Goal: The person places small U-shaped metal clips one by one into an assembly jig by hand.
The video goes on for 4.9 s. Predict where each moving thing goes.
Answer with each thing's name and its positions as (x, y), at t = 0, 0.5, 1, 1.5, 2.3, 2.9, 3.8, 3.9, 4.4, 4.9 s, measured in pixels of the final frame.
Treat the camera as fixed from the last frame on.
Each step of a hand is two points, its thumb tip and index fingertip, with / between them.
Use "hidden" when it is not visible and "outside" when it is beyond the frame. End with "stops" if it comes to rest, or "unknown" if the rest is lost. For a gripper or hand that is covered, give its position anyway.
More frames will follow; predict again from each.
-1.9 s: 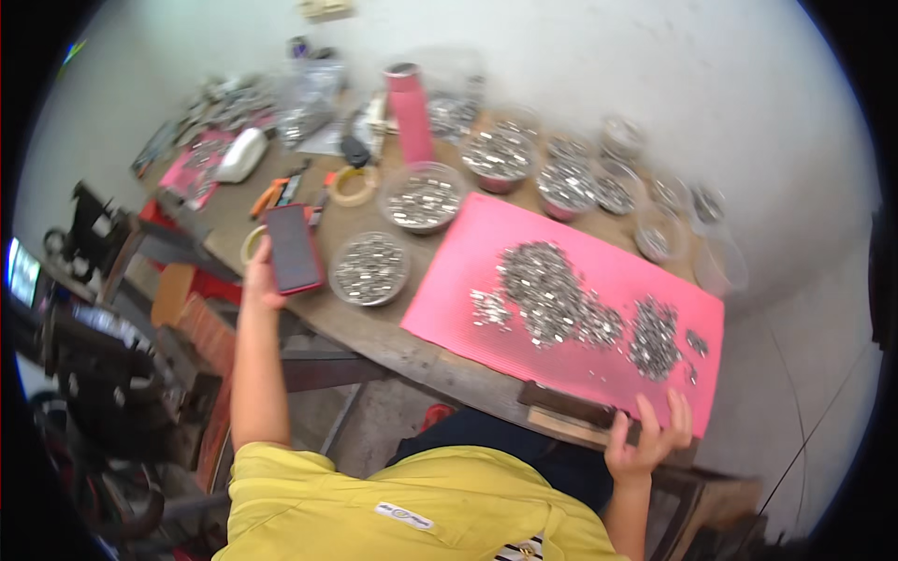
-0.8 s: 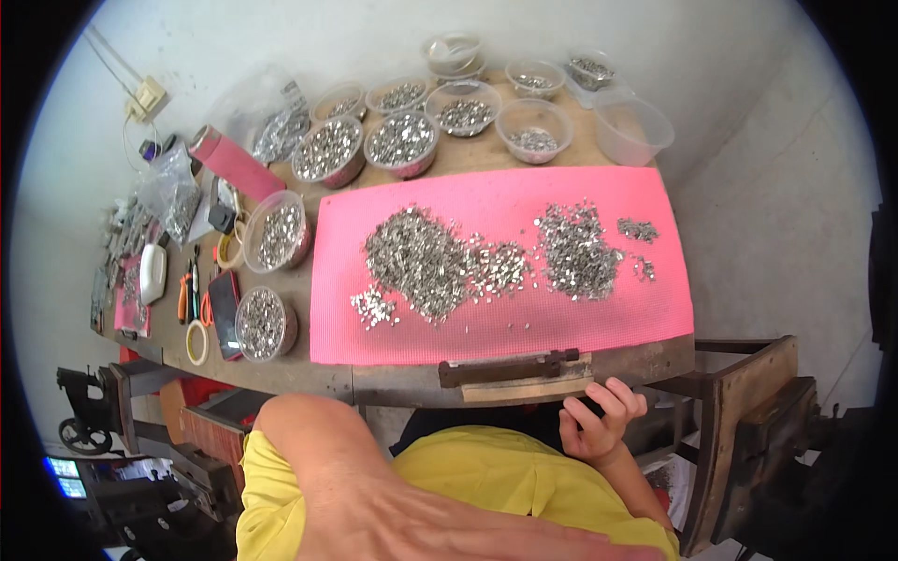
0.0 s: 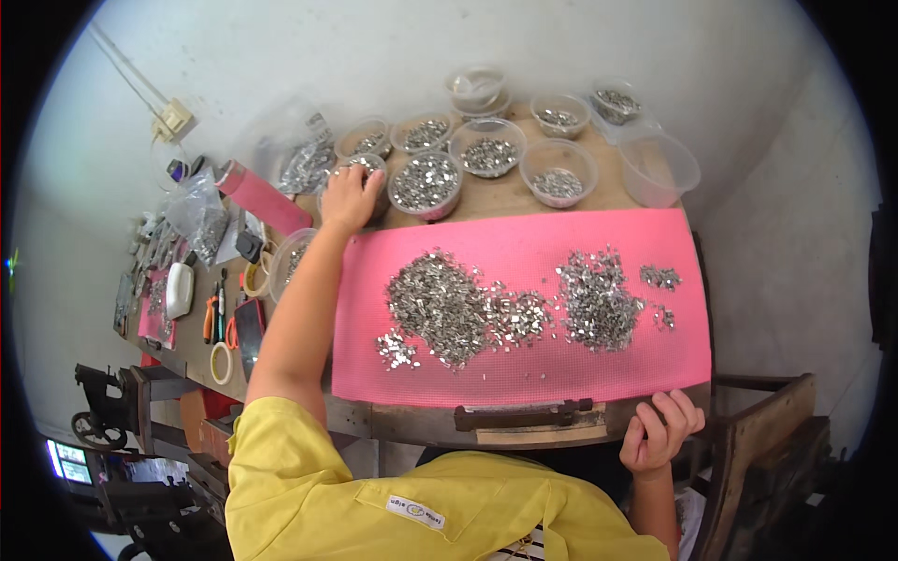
left hand: (380, 174)/(363, 175) (366, 164)/(355, 176) (527, 281)/(504, 284) (529, 295)/(524, 284) (438, 204)/(440, 209) (369, 188)/(369, 183) (362, 169)/(351, 179) (358, 165)/(349, 174) (424, 193)/(423, 195) (543, 328)/(534, 318)
right hand: (638, 419)/(641, 406) (653, 412)/(654, 403) (654, 404)/(656, 393) (677, 398)/(680, 390) (676, 391)/(676, 385) (680, 392)/(679, 384) (671, 389)/(673, 381) stops

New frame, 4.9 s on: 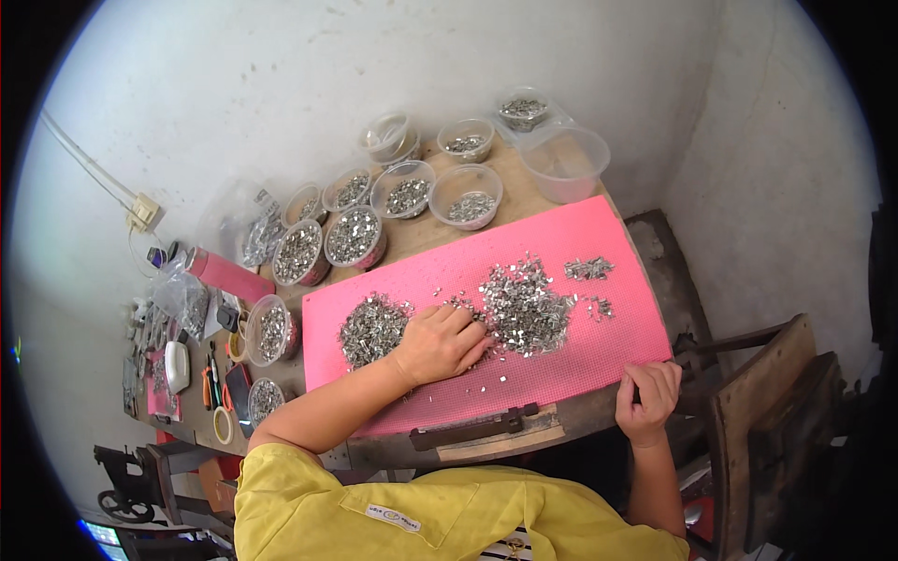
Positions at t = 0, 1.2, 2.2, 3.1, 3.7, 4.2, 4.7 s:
left hand: (486, 342)/(475, 334) (448, 321)/(458, 301) (535, 361)/(543, 313) unknown

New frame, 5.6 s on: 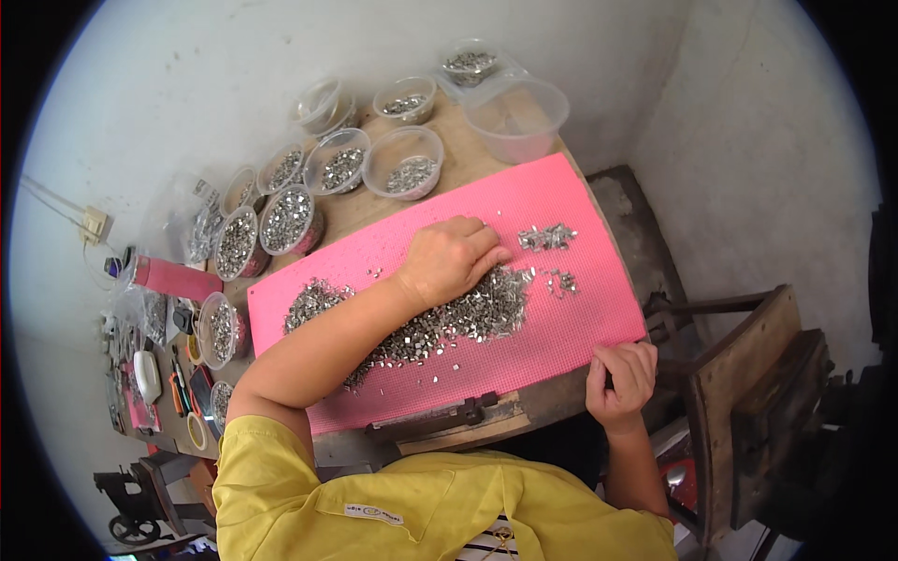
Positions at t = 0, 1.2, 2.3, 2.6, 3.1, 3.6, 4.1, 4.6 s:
handful of small metal clips: hidden hidden hidden hidden hidden (429, 143) (579, 283) (584, 295)
left hand: (505, 255)/(484, 249) (457, 145)/(447, 154) (418, 98)/(405, 109) (414, 80)/(401, 97) (364, 47)/(370, 67) (432, 90)/(419, 112) (557, 220)/(579, 249) (595, 242)/(596, 249)
right hand: (601, 355)/(599, 349) (600, 354)/(598, 349) (594, 371)/(594, 359) (605, 369)/(600, 355) (600, 357)/(600, 345) (598, 350)/(599, 339) (611, 259)/(580, 238) (623, 245)/(581, 227)

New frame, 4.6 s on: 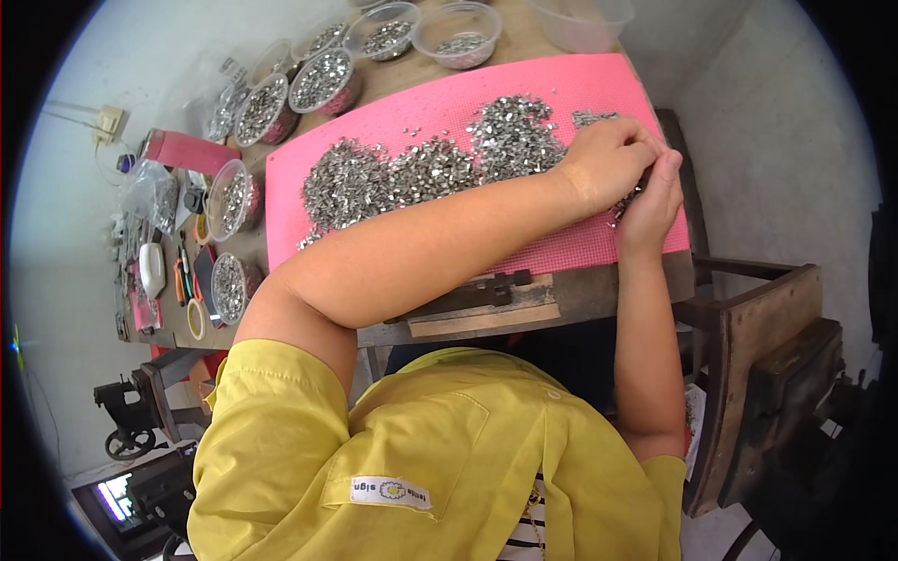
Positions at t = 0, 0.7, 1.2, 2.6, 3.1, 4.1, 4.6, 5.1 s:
handful of small metal clips: (631, 194) (615, 184) stops
left hand: (649, 142)/(648, 153) (632, 148)/(643, 135) (613, 125)/(626, 110) outside outside outside outside outside
right hand: (677, 151)/(635, 128) (688, 167)/(650, 137) (675, 163)/(639, 139) (681, 186)/(641, 162) (678, 194)/(637, 166) (662, 192)/(625, 170) stops

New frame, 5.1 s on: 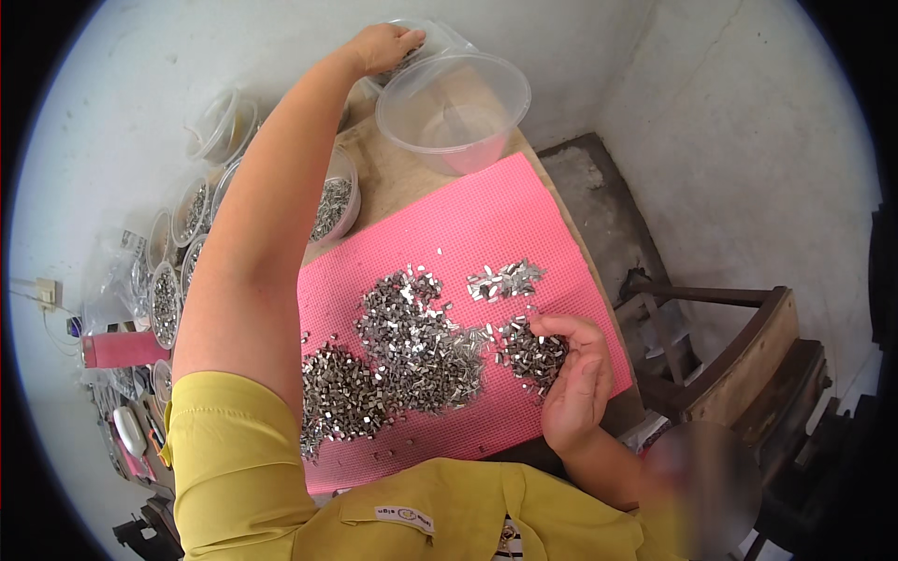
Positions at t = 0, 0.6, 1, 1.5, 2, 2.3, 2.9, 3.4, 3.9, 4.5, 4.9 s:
handful of small metal clips: hidden (336, 60) (474, 208) (499, 241) (496, 251) (495, 257) (491, 275) stops
left hand: (424, 32)/(414, 44) outside/(344, 31) (478, 157)/(480, 194) (501, 207)/(510, 210) (538, 226)/(539, 214) (549, 209)/(533, 204) (271, 355)/(314, 371) (234, 448)/(191, 434) (176, 366)/(171, 360) (185, 346)/(196, 356) (173, 359)/(186, 362)
right hand: (590, 357)/(545, 321) (585, 345)/(547, 315) (588, 326)/(549, 301) (600, 303)/(566, 280) (631, 276)/(592, 251) (637, 269)/(598, 244) (636, 265)/(598, 244) (642, 268)/(603, 245) (639, 270)/(603, 246) (633, 275)/(594, 254) (637, 277)/(598, 254)

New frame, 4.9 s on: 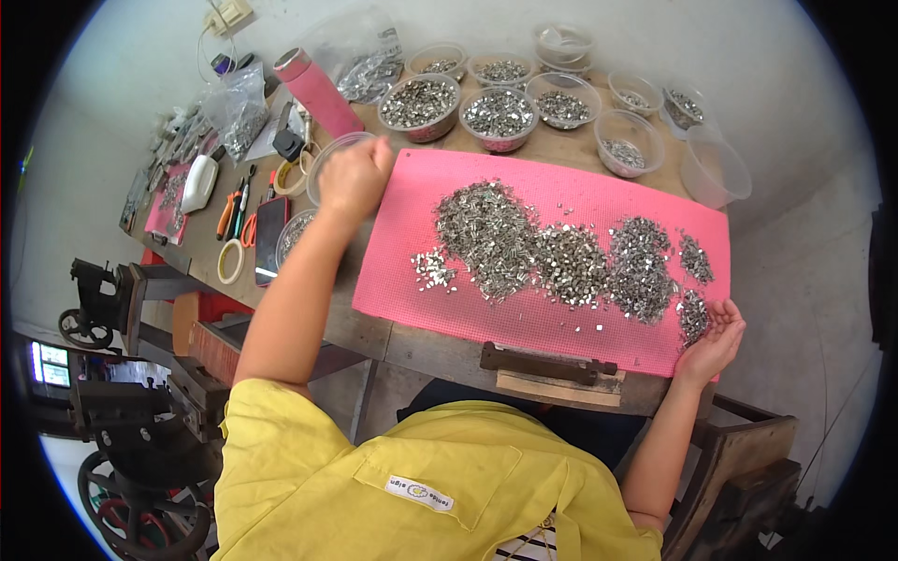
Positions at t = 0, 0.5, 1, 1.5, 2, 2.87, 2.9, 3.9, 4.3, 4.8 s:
left hand: (383, 142)/(378, 157) (447, 243)/(438, 245) (419, 232)/(421, 230) (418, 215)/(410, 217) (392, 231)/(381, 241) (391, 197)/(387, 195) (390, 201)/(386, 198) (403, 221)/(402, 219) (404, 220)/(402, 218) (400, 211)/(401, 205)
right hand: (741, 322)/(724, 300) (741, 321)/(725, 300) (747, 328)/(732, 302) (673, 427)/(661, 416) (555, 425)/(545, 425) (576, 425)/(568, 424) (579, 422)/(572, 421) (583, 415)/(582, 414) (583, 420)/(582, 417) (587, 428)/(582, 424)

